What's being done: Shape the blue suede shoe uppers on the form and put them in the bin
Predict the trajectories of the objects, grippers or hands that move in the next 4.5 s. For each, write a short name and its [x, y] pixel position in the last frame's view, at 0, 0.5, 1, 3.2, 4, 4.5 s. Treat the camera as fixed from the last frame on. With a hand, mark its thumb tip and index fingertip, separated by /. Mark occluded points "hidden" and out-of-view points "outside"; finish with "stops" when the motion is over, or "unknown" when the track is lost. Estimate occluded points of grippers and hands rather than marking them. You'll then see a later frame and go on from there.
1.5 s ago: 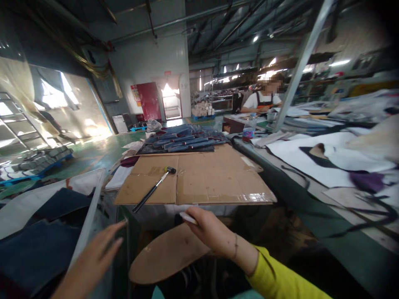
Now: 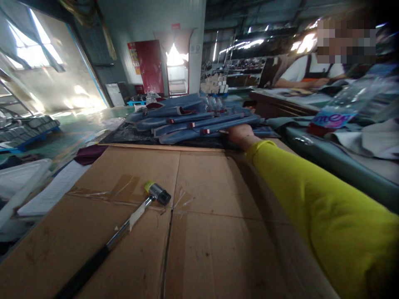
stack of blue suede uppers: hidden [222, 148] [238, 222] hidden [251, 200] [251, 200]

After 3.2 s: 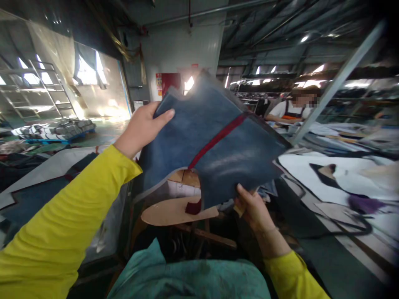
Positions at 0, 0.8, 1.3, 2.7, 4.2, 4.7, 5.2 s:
blue suede upper with red stripe: [212, 145] [183, 216] [186, 220] [185, 220] [190, 221] [186, 222] [183, 224]
small white hand tool: hidden [229, 188] [216, 204] [221, 221] [200, 205] [188, 208] [186, 209]
left hand: [165, 108]/[166, 114] [156, 234]/[157, 220] [147, 205]/[149, 197] [198, 207]/[198, 208] [196, 212]/[198, 205] [180, 223]/[184, 210] [178, 219]/[181, 211]
right hand: [236, 186]/[233, 185] [220, 192]/[219, 191] [212, 204]/[209, 199] [218, 222]/[216, 208] [203, 212]/[196, 203] [192, 212]/[186, 207] [190, 212]/[184, 211]

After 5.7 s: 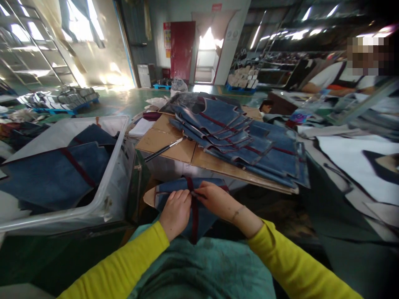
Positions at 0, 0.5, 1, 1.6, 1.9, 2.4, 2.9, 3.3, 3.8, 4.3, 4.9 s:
mallet with black grip: [166, 148] [166, 148] [166, 148] [166, 148] [166, 148] [169, 149] [150, 204] [159, 210] [170, 192] [175, 201] [207, 194]
blue suede upper with red stripe: [193, 209] [189, 208] [186, 201] [186, 198] [188, 204] [192, 205] [194, 207] [195, 209] [195, 205] [196, 207] [198, 210]
small white hand tool: [195, 194] [187, 187] [187, 189] [188, 192] [189, 193] [199, 197] [205, 202] [209, 206] [212, 205] [213, 206] [215, 207]
left hand: [189, 203]/[193, 196] [183, 206]/[188, 195] [161, 208]/[167, 195] [151, 206]/[158, 197] [155, 190]/[158, 193] [159, 159]/[158, 159] [124, 230]/[130, 218] [136, 233]/[141, 222] [152, 225]/[155, 213] [155, 225]/[158, 213] [195, 210]/[192, 205]
right hand: [198, 195]/[193, 197] [193, 195]/[186, 186] [173, 201]/[167, 190] [176, 201]/[167, 193] [199, 201]/[189, 191] [203, 204]/[196, 194] [211, 210]/[205, 199] [214, 213]/[208, 200] [217, 215]/[212, 202] stops

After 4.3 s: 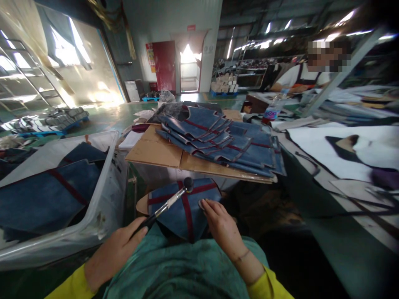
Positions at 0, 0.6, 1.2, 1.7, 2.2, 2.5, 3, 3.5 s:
mallet with black grip: [167, 205] [196, 195] [150, 205] [133, 221] [145, 150] [148, 151] [146, 153] [146, 153]
blue suede upper with red stripe: [186, 208] [188, 210] [185, 208] [184, 207] [184, 196] [182, 195] [182, 194] [184, 206]
small white hand tool: [201, 204] [203, 204] [203, 206] [195, 205] [167, 210] [163, 207] [167, 213] [213, 189]
left hand: [146, 228]/[149, 218] [181, 209]/[181, 205] [126, 236]/[131, 228] [102, 260]/[109, 245] [135, 161]/[133, 159] [144, 162]/[145, 157] [159, 207]/[169, 201] [176, 215]/[175, 198]
right hand: [208, 213]/[201, 201] [208, 213]/[201, 201] [207, 213]/[202, 201] [197, 209]/[192, 195] [172, 211]/[168, 201] [168, 208]/[168, 206] [173, 211]/[167, 201] [209, 191]/[209, 186]

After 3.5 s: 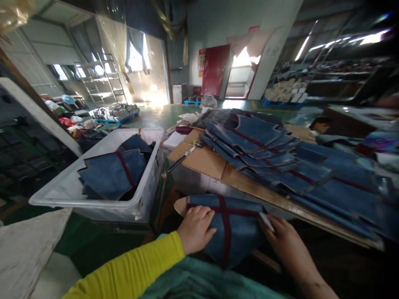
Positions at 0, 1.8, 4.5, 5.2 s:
blue suede upper with red stripe: [226, 226] [116, 171] stops
blue suede upper with red stripe: hidden [352, 201] [191, 162] [219, 220]
small white hand tool: [266, 221] hidden [204, 78] [256, 189]
left hand: [218, 233]/[218, 214] [233, 174]/[238, 166] [157, 171]/[162, 170] [177, 224]/[182, 205]
right hand: [261, 222]/[259, 215] [385, 234]/[386, 242] [181, 88]/[203, 92] [256, 194]/[265, 194]

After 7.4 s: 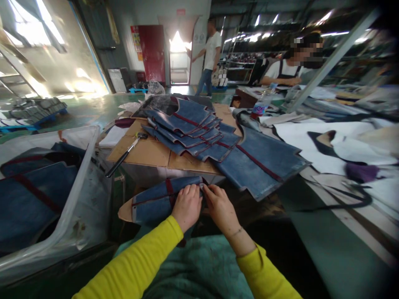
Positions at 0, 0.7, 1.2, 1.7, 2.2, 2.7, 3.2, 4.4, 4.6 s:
blue suede upper with red stripe: [167, 202] [172, 205] [172, 214] [171, 215] [172, 215] [172, 209] stops
small white hand tool: [203, 188] [186, 194] [173, 199] [172, 198] [172, 198] [169, 194] hidden hidden hidden
left hand: [202, 198]/[202, 190] [175, 205]/[177, 196] [163, 215]/[166, 200] [162, 210]/[164, 201] [164, 205]/[168, 201] [165, 207]/[171, 198] [155, 212]/[161, 201] [135, 219]/[137, 208] [133, 221]/[136, 211]
right hand: [209, 195]/[203, 185] [184, 205]/[178, 192] [179, 203]/[173, 196] [177, 202]/[171, 199] [176, 201]/[171, 199] [175, 199]/[169, 198] [170, 202]/[160, 196] [181, 201]/[173, 193] [198, 195]/[191, 187]

